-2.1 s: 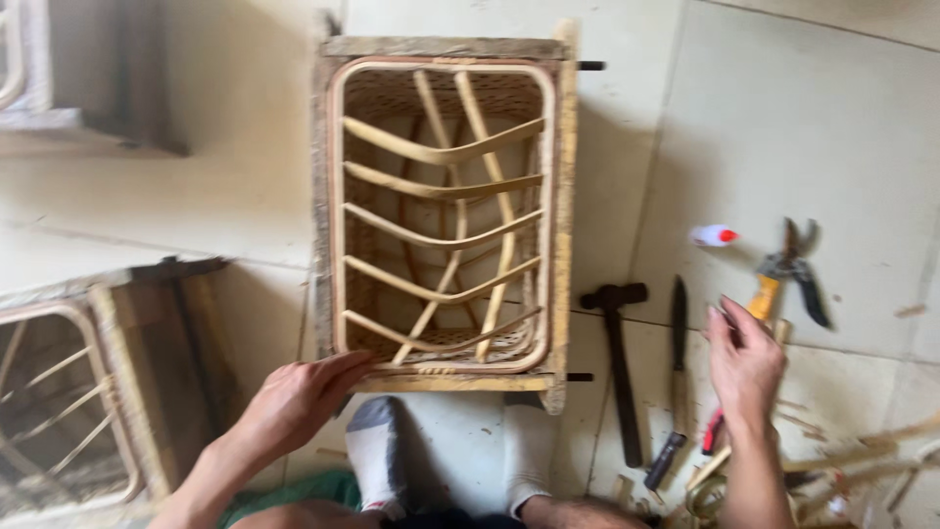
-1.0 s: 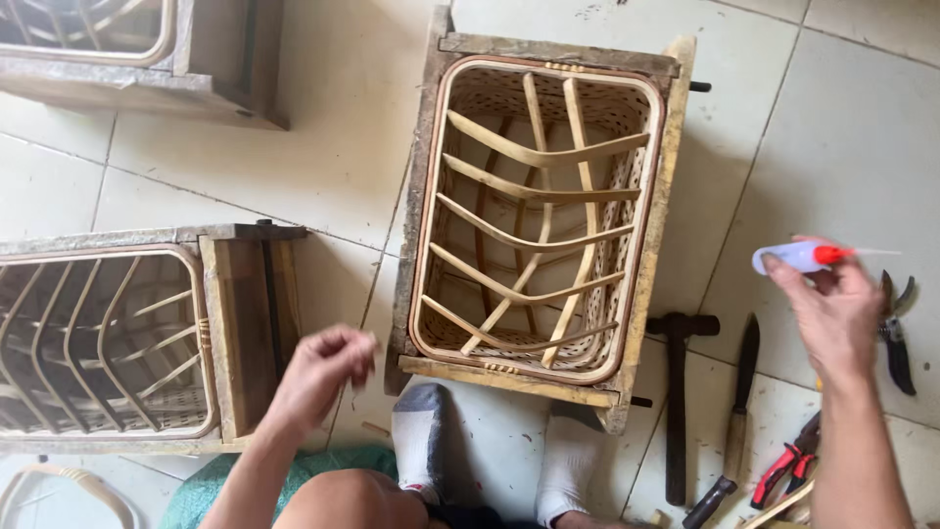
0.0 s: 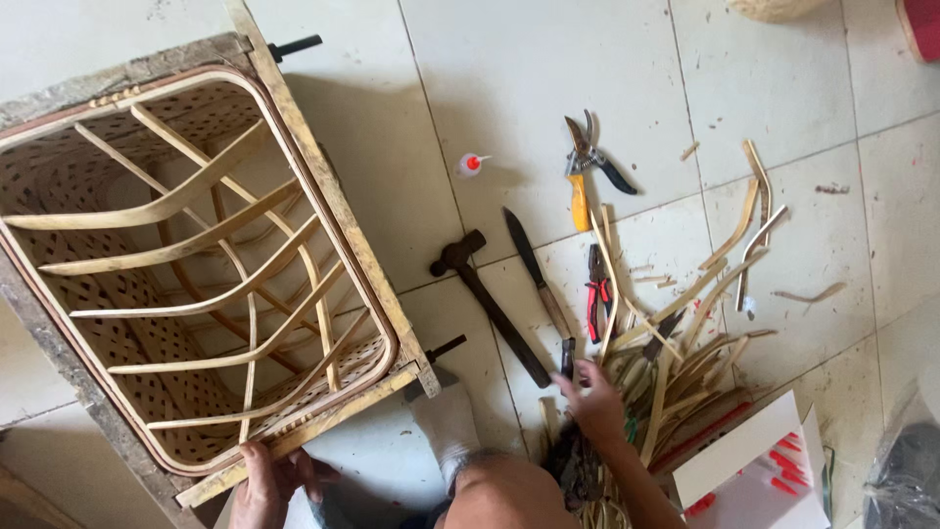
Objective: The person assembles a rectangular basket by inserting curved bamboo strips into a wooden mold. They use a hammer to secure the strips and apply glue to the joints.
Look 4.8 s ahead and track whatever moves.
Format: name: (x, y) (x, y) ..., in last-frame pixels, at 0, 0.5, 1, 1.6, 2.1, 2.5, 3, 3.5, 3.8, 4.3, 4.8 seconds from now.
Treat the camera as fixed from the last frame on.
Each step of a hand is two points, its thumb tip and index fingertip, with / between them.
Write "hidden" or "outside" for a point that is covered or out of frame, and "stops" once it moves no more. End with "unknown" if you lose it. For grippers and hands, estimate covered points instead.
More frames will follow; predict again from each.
small glue bottle with red cap: (472, 165) (472, 165) (472, 165) (472, 165) (472, 165) (472, 165) (472, 165) (472, 165) (472, 165) (477, 130) (257, 125)
red-handled pliers: (598, 292) (597, 294) (618, 301) (265, 416) (79, 502) outside (267, 349) (564, 336) (545, 324) (527, 317) (527, 317)
left hand: (242, 445)/(303, 425) (217, 445)/(288, 466) (240, 441)/(277, 470) (260, 424)/(289, 452) (253, 431)/(282, 451) (256, 427)/(286, 445) (280, 489)/(299, 496) (238, 465)/(194, 429) (258, 459)/(213, 435) (249, 479)/(184, 447) (97, 334)/outside
right hand: (562, 381)/(578, 368) (585, 330)/(605, 312) (615, 324)/(645, 310) (403, 370)/(336, 352) (237, 400)/(222, 389) (204, 411)/(215, 384) (402, 333)/(395, 296) (567, 357)/(584, 354) (549, 329)/(565, 314) (466, 134)/(488, 116) (323, 154)/(319, 98)

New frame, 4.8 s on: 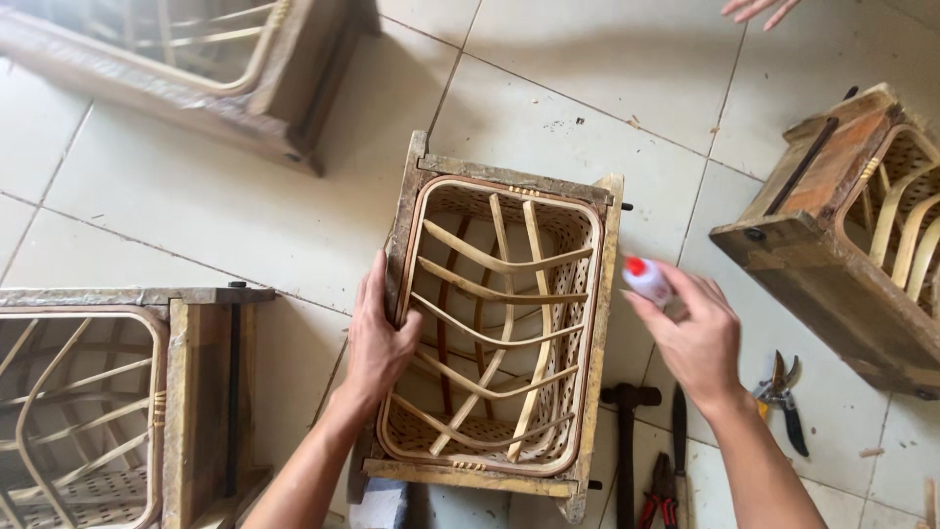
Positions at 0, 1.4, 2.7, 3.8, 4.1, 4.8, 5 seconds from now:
small glue bottle with red cap: (646, 279) (530, 191) (578, 200) (637, 216) (661, 235) (632, 309) (629, 309)
left hand: (410, 311)/(373, 246) (426, 308)/(394, 247) stops
right hand: (631, 299)/(653, 268) (546, 208)/(546, 183) (589, 218)/(593, 190) (640, 232)/(646, 208) (662, 253)/(673, 227) (635, 307)/(617, 312) (634, 306)/(615, 316)

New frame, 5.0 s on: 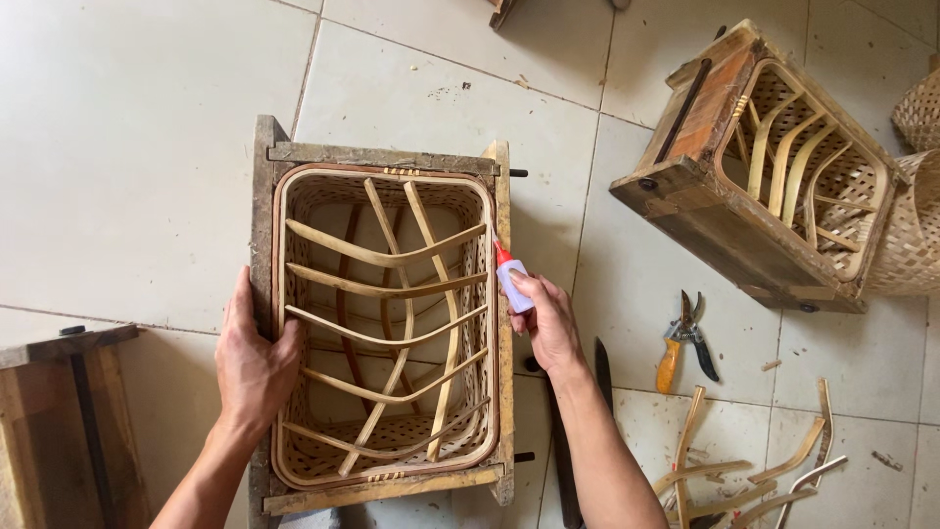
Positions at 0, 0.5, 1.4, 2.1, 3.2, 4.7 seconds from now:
small glue bottle with red cap: (514, 282) (511, 264) (514, 334) (513, 393) (523, 513) (528, 468)
left hand: (291, 322)/(236, 266) (289, 323)/(234, 267) (289, 325)/(232, 266) (283, 332)/(227, 275) (279, 334)/(219, 277) (295, 519)/(239, 445)
right hand: (521, 276)/(508, 287) (516, 266)/(505, 275) (520, 332)/(508, 335) (518, 394)/(508, 400) (526, 511)/(516, 514) (540, 490)/(533, 449)

